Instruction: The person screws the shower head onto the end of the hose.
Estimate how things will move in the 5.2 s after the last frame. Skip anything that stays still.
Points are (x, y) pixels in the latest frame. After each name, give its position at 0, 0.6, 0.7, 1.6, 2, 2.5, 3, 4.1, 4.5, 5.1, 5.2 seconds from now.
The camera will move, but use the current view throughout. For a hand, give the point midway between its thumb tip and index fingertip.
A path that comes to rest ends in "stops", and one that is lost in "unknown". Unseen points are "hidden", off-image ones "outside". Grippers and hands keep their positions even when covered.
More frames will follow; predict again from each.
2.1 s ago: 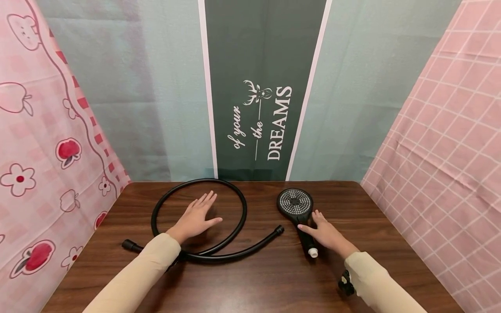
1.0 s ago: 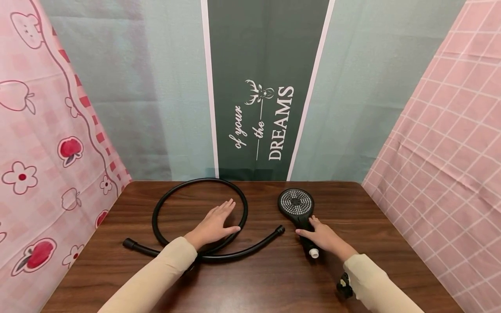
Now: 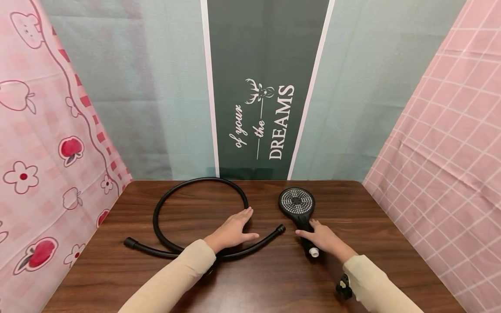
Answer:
right hand: (310, 228) (311, 230) (311, 230) (310, 231) (308, 233) (308, 239) (308, 240) (305, 238) stops

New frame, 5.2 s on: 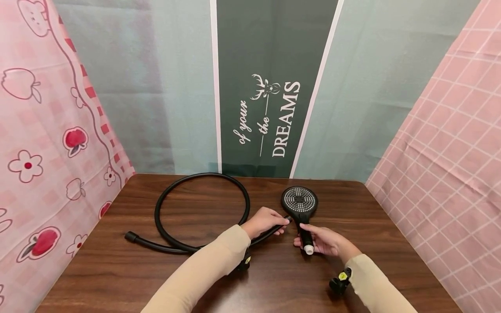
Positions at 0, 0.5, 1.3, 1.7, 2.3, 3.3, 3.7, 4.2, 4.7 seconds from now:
black handheld shower head: (301, 211) (300, 211) (299, 202) (304, 189) (307, 176) (318, 165) stops
left hand: (294, 226) (293, 223) (290, 217) (288, 215) (280, 207) (277, 207) (276, 210) (278, 211) (280, 211)
right hand: (306, 233) (302, 233) (300, 227) (299, 212) (297, 200) (298, 187) stops

